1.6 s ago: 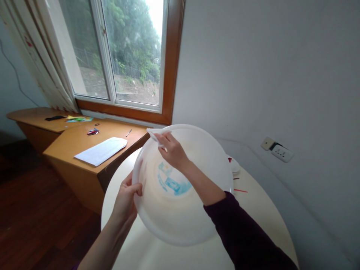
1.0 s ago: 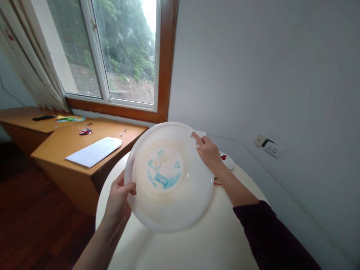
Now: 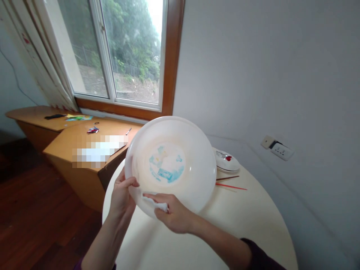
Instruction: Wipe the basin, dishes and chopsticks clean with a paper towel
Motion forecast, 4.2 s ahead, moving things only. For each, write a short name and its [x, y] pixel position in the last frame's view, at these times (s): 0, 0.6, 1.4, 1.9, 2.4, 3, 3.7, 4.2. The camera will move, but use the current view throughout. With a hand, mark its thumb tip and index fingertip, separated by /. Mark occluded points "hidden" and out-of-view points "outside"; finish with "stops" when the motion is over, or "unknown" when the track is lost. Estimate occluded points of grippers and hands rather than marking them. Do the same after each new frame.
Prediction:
white plastic basin: [170, 168] [169, 174] [170, 179] [170, 182] [171, 185] [166, 182] [156, 164] [155, 164]
white paper towel: [153, 202] [139, 202] [133, 188] [146, 155] [178, 135] [208, 166] [167, 210] [147, 212]
left hand: [139, 182]/[136, 159] [142, 173]/[135, 158] [121, 165]/[138, 164] [132, 173]/[141, 171] [142, 177]/[138, 172] [136, 177]/[131, 170] [128, 164]/[121, 159] [124, 165]/[118, 162]
right hand: [155, 211]/[141, 196] [140, 210]/[125, 196] [137, 199]/[118, 189] [148, 164]/[133, 152] [179, 141]/[172, 128] [207, 170]/[206, 160] [170, 222]/[161, 196] [150, 224]/[138, 207]

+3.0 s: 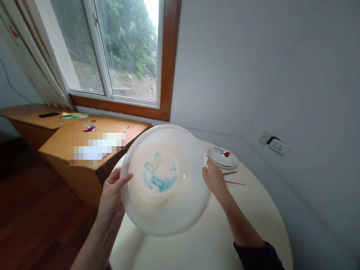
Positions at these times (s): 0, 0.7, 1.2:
white plastic basin: [165, 179] [154, 161] [153, 161]
white paper towel: [206, 163] [166, 207] [147, 209]
left hand: [134, 174]/[129, 168] [125, 162]/[118, 156] [121, 163]/[115, 159]
right hand: [206, 167]/[205, 157] [170, 218]/[160, 192] [149, 220]/[137, 204]

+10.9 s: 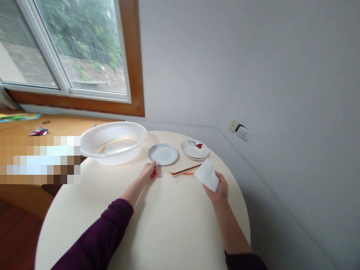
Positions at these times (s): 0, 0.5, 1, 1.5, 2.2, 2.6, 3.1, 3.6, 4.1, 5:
white paper towel: [207, 175] [202, 176] [201, 177] [197, 176] [163, 181] [154, 189] [153, 185] [167, 181] [168, 201] [166, 185]
pale blue patterned plate: [163, 154] [162, 155] [157, 156] [158, 179] [160, 187] [161, 187] [163, 189] [165, 193] stops
left hand: [156, 161]/[158, 166] [156, 161]/[160, 164] [152, 168]/[155, 166] [146, 194]/[151, 188] [150, 201]/[154, 196] [150, 200]/[155, 197] [151, 202]/[155, 197] [153, 206]/[156, 201] [152, 203]/[154, 200] [153, 202]/[155, 199]
right hand: [213, 171]/[211, 167] [207, 172]/[206, 169] [205, 172]/[204, 169] [204, 173]/[202, 170] [165, 188]/[164, 175] [157, 200]/[152, 198] [152, 203]/[144, 198] [167, 185]/[165, 178] [174, 200]/[173, 207] [159, 200]/[161, 186]

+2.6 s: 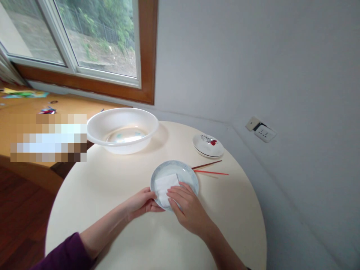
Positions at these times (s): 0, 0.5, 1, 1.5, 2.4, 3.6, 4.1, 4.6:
white paper towel: [167, 187] [166, 182] [180, 179] [180, 200] [178, 182] [175, 204] [192, 209] [186, 216]
pale blue patterned plate: [174, 185] [177, 188] [179, 193] [179, 191] [179, 191] [178, 190] [175, 197] [165, 206]
left hand: [162, 198]/[166, 194] [164, 200]/[166, 194] [165, 205]/[168, 199] [164, 201]/[166, 197] [165, 201]/[166, 196] [164, 203]/[167, 198] [153, 202]/[159, 197] [143, 188]/[152, 189]
right hand: [170, 200]/[164, 197] [164, 202]/[156, 195] [180, 183]/[178, 175] [187, 200]/[185, 206] [171, 198]/[172, 182] [172, 225]/[162, 209] [196, 220]/[188, 213] [176, 244]/[182, 227]

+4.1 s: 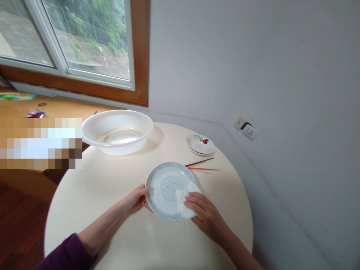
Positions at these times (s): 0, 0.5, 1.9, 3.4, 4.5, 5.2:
white paper towel: [187, 201] [181, 206] [170, 196] [185, 180] hidden hidden
pale blue patterned plate: [172, 191] [163, 197] [156, 185] [152, 190] [160, 202] [160, 210]
left hand: [152, 197]/[156, 192] [142, 185]/[150, 185] [140, 182]/[148, 173] [136, 177]/[144, 176] [155, 181]/[160, 187] [148, 175]/[144, 169]
right hand: [191, 211]/[183, 205] [174, 231]/[179, 216] [165, 208]/[168, 206] [174, 201]/[170, 182] unknown

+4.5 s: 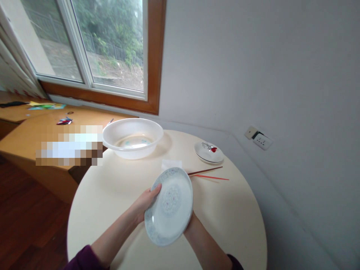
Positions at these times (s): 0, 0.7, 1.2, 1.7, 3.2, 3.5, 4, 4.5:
white paper towel: hidden hidden hidden [155, 228] [184, 197] [183, 200] [178, 216] [180, 207]
pale blue patterned plate: [169, 205] [169, 213] [169, 208] [160, 193] [154, 193] [154, 194] [154, 202] [165, 187]
left hand: [165, 185]/[168, 191] [159, 178]/[155, 173] [155, 178]/[155, 182] [144, 170]/[140, 180] [142, 171]/[140, 176] [144, 172]/[142, 178] [149, 175]/[145, 180] [147, 184]/[150, 172]

